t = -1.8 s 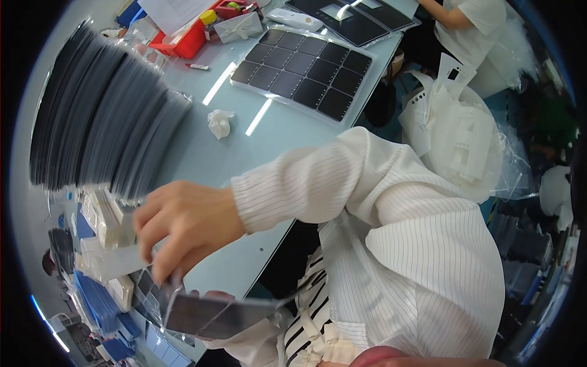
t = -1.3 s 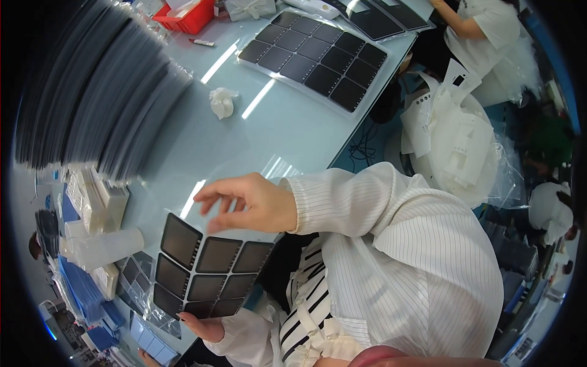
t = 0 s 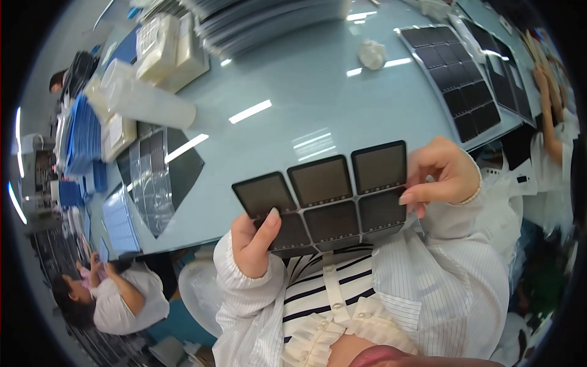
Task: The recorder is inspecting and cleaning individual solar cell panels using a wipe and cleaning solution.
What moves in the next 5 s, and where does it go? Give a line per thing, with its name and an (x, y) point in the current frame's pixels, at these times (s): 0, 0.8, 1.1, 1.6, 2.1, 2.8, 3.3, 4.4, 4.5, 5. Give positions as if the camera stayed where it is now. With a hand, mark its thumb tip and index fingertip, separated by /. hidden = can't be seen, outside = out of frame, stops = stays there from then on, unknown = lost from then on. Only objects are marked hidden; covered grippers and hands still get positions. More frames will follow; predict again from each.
clear sheet of dark panels: (330, 223) (302, 224) (300, 224) (301, 229) (282, 230) (278, 225) (279, 231) (296, 226) (299, 226) (303, 227)
left hand: (272, 215)/(282, 202) (218, 233)/(231, 235) (220, 232)/(213, 211) (225, 233)/(205, 200) (206, 231)/(187, 203) (199, 227)/(176, 203) (200, 230)/(179, 203) (217, 232)/(199, 205) (221, 234)/(200, 205) (227, 240)/(205, 208)
right hand: (407, 198)/(420, 195) (381, 180)/(391, 178) (377, 181)/(384, 176) (380, 192)/(384, 186) (361, 200)/(366, 192) (361, 189)/(354, 175) (360, 215)/(379, 200) (374, 189)/(380, 177) (376, 186)/(380, 172) (372, 162)/(380, 167)

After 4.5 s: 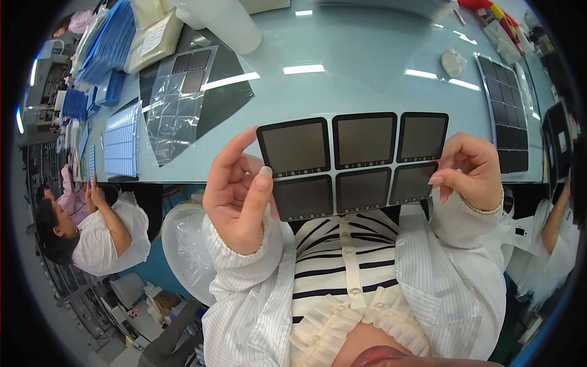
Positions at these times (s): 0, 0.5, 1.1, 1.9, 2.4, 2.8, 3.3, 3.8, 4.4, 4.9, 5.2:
clear sheet of dark panels: (362, 190) (364, 192) (365, 176) (355, 188) (330, 188) (322, 183) (326, 175) (336, 166) (358, 158) (384, 135) (401, 107)
left hand: (265, 173)/(248, 132) (268, 183)/(251, 138) (272, 200)/(289, 172) (261, 195)/(265, 208) (233, 188)/(250, 190) (221, 184)/(242, 177) (204, 190)/(239, 159) (238, 200)/(250, 163) (263, 187)/(266, 201) (269, 186)/(285, 176) (272, 189)/(287, 179)
right hand: (435, 177)/(443, 165) (441, 153)/(443, 161) (456, 121)/(448, 129) (466, 128)/(456, 124) (451, 127)/(440, 124) (444, 114)/(429, 108) (455, 76)/(438, 58) (490, 75)/(476, 62) (488, 79)/(474, 53) (503, 76)/(493, 52) (520, 72)/(511, 47)

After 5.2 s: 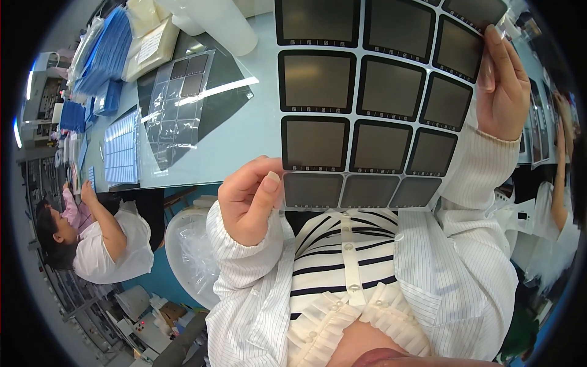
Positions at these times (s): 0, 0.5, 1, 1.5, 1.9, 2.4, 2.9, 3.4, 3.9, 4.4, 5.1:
clear sheet of dark panels: (391, 89) (391, 86) (355, 78) (316, 69) (337, 82) (336, 39) (378, 49) (368, 84) (351, 113) (350, 133) (334, 144)
left hand: (272, 177)/(286, 168) (274, 179)/(284, 167) (240, 174)/(253, 162) (213, 170)/(227, 158) (228, 182)/(240, 171) (219, 172)/(223, 133) (266, 182)/(261, 140) (281, 193)/(276, 142) (277, 210)/(272, 161) (277, 227)/(267, 166) (271, 229)/(263, 170)

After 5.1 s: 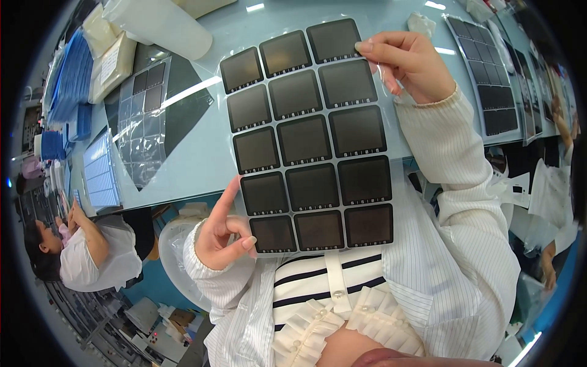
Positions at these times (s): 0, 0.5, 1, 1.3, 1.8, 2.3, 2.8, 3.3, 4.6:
clear sheet of dark panels: (304, 140) (301, 111) (290, 84) stops
crumpled white wipe: (421, 25) (421, 25) (421, 25) (414, 29) (309, 167) (311, 146) (343, 142) (340, 167) (266, 102)
left hand: (248, 239)/(231, 179) (252, 209)/(231, 159) (247, 165)/(226, 136) (235, 163)/(227, 139) (241, 160)/(242, 134) (239, 154)/(228, 126) (237, 152)/(227, 125) (236, 153)/(224, 126) (236, 153)/(200, 117)
right hand: (365, 49)/(363, 59) (349, 33)/(349, 43) (420, 15)/(428, 5) (416, 24)/(421, 14) (319, 129)/(309, 121) (310, 105)/(313, 91) (341, 104)/(340, 88) (343, 116)/(339, 102) (266, 88)/(266, 67)

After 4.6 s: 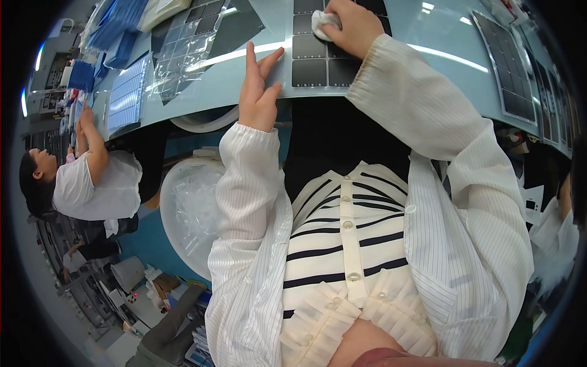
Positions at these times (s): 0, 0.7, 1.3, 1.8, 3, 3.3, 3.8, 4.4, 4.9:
clear sheet of dark panels: (338, 26) (338, 26) (338, 26) (338, 26) (338, 70) (342, 74) (336, 71) (339, 75) (331, 84)
crumpled white wipe: (325, 25) (337, 22) (324, 3) (309, 84) (353, 56) (350, 5) (280, 50) (369, 32) (338, 75)
left hand: (277, 85)/(251, 44) (281, 90)/(257, 49) (275, 91)/(251, 56) (272, 86)/(266, 68) (280, 133)/(267, 98) (276, 126)/(268, 95) (276, 128)/(269, 95) (276, 126)/(270, 90) (275, 125)/(266, 92)
right hand: (318, 35)/(321, 19) (342, 30)/(344, 19) (319, 18)/(320, 5) (333, 77)/(321, 63) (372, 68)/(366, 57) (348, 31)/(342, 21) (298, 51)/(291, 41) (380, 46)/(377, 35) (352, 80)/(351, 70)

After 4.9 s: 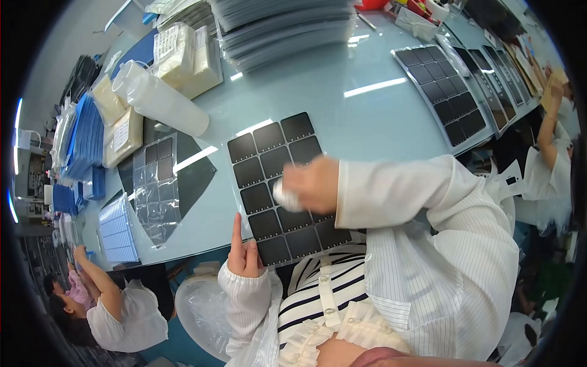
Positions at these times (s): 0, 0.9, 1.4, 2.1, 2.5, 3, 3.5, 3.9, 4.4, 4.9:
clear sheet of dark panels: (285, 190) (319, 189) (468, 114) (462, 87) (468, 88) (452, 71) stops
crumpled white wipe: (287, 194) (346, 68) stops
left hand: (253, 244)/(235, 217) (324, 262)/(338, 240) (313, 249)/(322, 229) (298, 235)/(307, 222) (294, 239)/(303, 225) stops
right hand: (301, 186)/(297, 176) (393, 216)/(383, 218) (485, 135)/(483, 131) (481, 123)/(480, 125) (480, 124)/(479, 125) (491, 112)/(507, 116) unknown

